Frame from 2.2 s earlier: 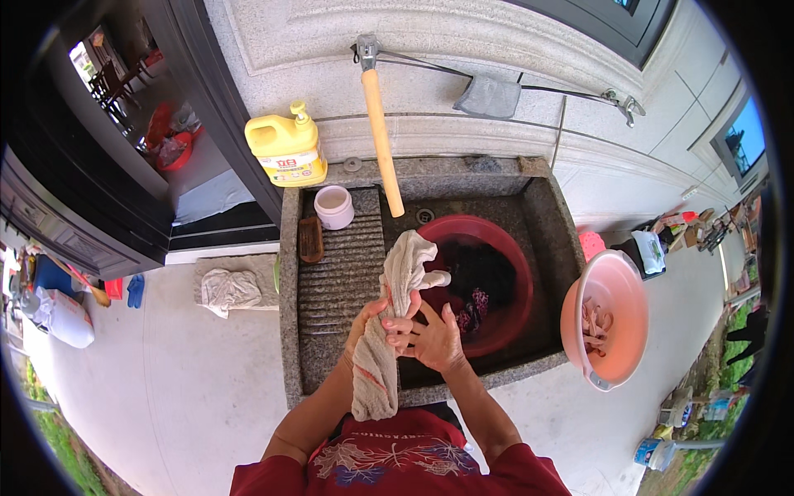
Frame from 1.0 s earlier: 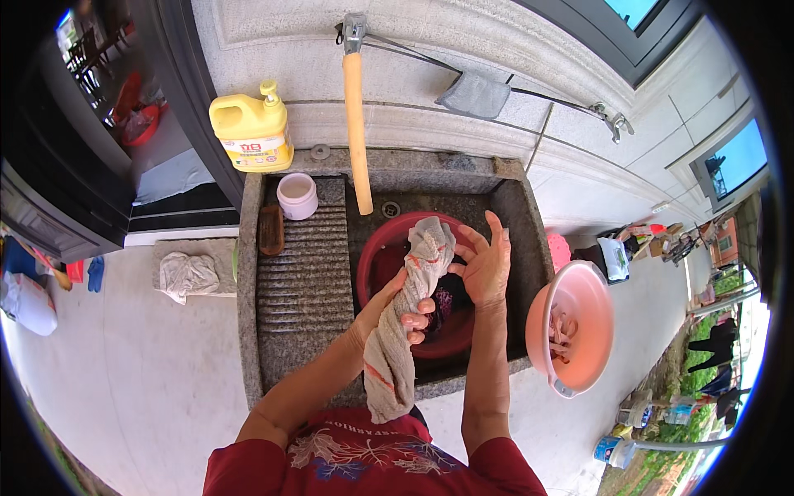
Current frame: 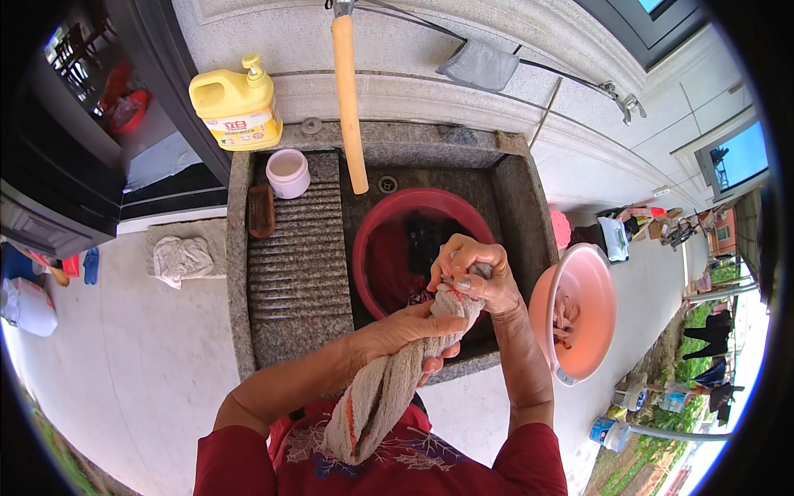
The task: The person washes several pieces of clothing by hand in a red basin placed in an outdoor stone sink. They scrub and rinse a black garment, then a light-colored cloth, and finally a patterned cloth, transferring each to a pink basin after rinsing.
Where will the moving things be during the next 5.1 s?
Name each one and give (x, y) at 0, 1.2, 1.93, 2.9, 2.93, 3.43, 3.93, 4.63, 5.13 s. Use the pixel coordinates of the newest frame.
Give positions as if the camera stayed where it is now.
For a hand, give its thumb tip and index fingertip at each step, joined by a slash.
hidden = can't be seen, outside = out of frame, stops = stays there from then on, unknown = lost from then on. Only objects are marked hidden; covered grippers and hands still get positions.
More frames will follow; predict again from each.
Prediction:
beige cloth with orange stripes: (409, 353) (397, 259) (482, 295) (574, 305) stops
pink leopard-print garment: (418, 299) (418, 299) (418, 299) (418, 299) (418, 299) (417, 303) (397, 268) (379, 251) (385, 247)
left hand: (467, 316)/(463, 320) (393, 257)/(402, 244) (469, 279)/(493, 273) (388, 292)/(386, 286) (385, 292)/(384, 284) (392, 289)/(387, 283) (374, 255)/(390, 253) (373, 263)/(366, 244) (366, 234)/(383, 232)
right hand: (449, 283)/(459, 279) (415, 311)/(433, 262) (456, 335)/(525, 300) (555, 302)/(571, 282) (541, 296)/(556, 276) (416, 307)/(419, 288) (380, 275)/(390, 274) (388, 241)/(388, 242) (357, 277)/(367, 278)

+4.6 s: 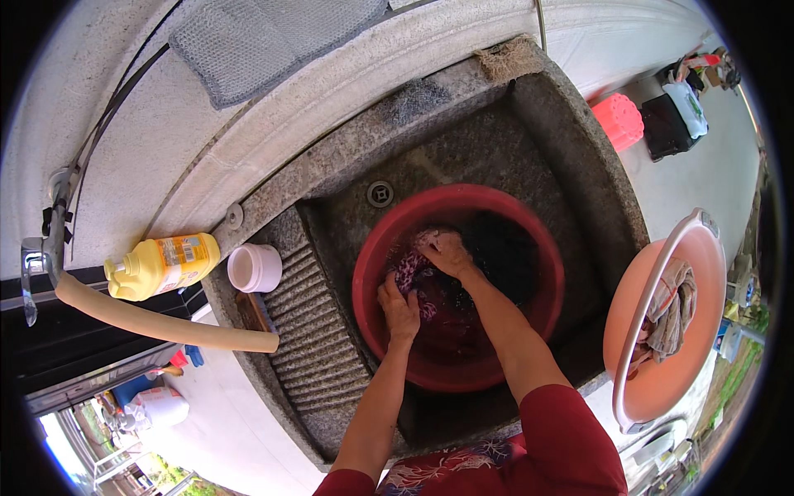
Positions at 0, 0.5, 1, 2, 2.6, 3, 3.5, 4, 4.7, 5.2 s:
pink leopard-print garment: (414, 272) (399, 299) (387, 305) (396, 303) (430, 275) (428, 277) (422, 260) (424, 293) (425, 289) (481, 301)
left hand: (410, 291)/(393, 273) (375, 285)/(396, 271) (388, 297)/(401, 287) (376, 281)/(397, 278) (397, 271)/(416, 264) (422, 283)/(404, 276) (408, 265)/(402, 266) (425, 289)/(420, 285) (393, 294)/(390, 295) (400, 340)/(374, 327)
right hand: (423, 252)/(426, 248) (366, 363)/(378, 361) (381, 311)/(398, 317) (361, 364)/(370, 357) (455, 221)/(464, 224) (440, 241)/(437, 228) (440, 302)/(431, 288) (438, 271)/(443, 264) (441, 287)/(442, 274) (567, 258)/(560, 275)

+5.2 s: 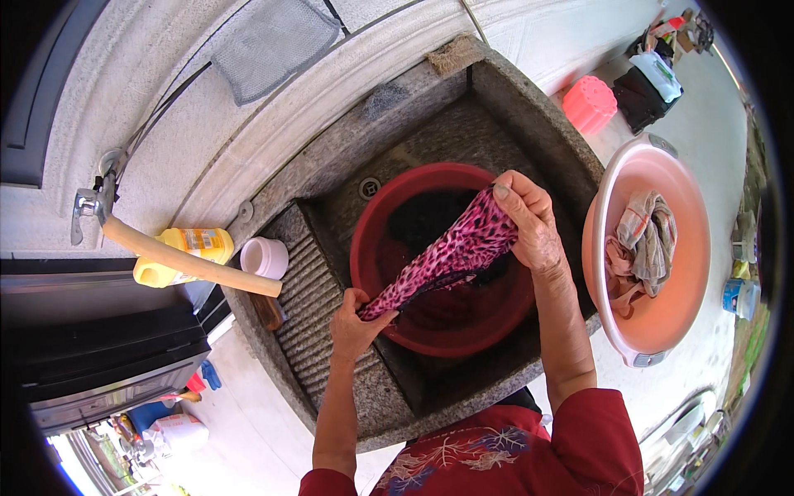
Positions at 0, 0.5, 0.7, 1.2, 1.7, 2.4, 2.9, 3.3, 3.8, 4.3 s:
pink leopard-print garment: (449, 254) (419, 245) (419, 256) (423, 231) (408, 229) (389, 236) (391, 266) (396, 316) (409, 324) (393, 361)
left hand: (391, 311)/(366, 302) (391, 260)/(382, 258) (413, 270)/(394, 259) (384, 254)/(380, 249) (376, 274)/(361, 256) (426, 259)/(399, 237) (353, 278)/(337, 256) (304, 299)/(354, 272) (308, 289)/(338, 263) (389, 331)/(420, 317)
right hand: (497, 187)/(497, 202) (440, 209)/(444, 194) (428, 242)/(429, 222) (450, 181)/(446, 183) (451, 185)/(449, 185) (404, 250)/(397, 246) (467, 215)/(466, 211) (427, 249)/(418, 232) (385, 262)/(393, 254) (347, 304)/(314, 291)

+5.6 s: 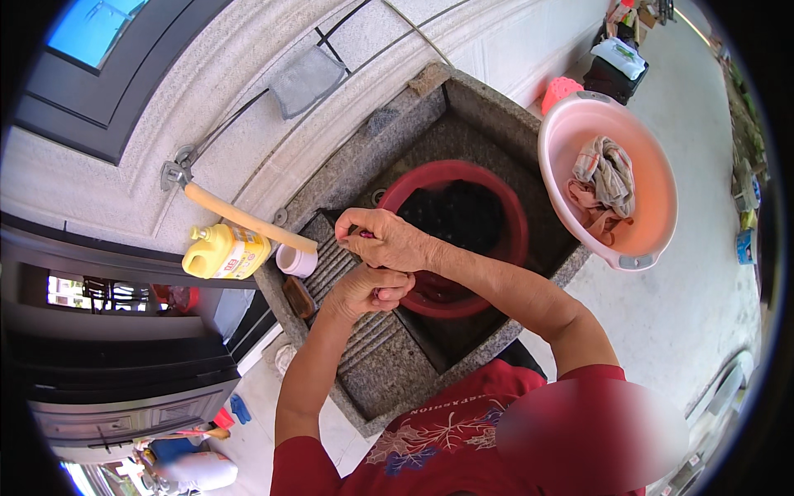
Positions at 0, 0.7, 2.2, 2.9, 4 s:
pink leopard-print garment: (371, 263) hidden (602, 216) stops
black garment: (457, 216) (457, 216) (457, 216) (433, 200) (435, 219)
left hand: (404, 278)/(397, 279) (423, 232)/(415, 225) (417, 280)/(414, 275) (426, 245)/(424, 217) (395, 260)/(413, 249)
right hand: (346, 241)/(344, 240) (372, 194)/(370, 190) (525, 206)/(521, 194) (449, 265)/(439, 247) (383, 277)/(387, 256)

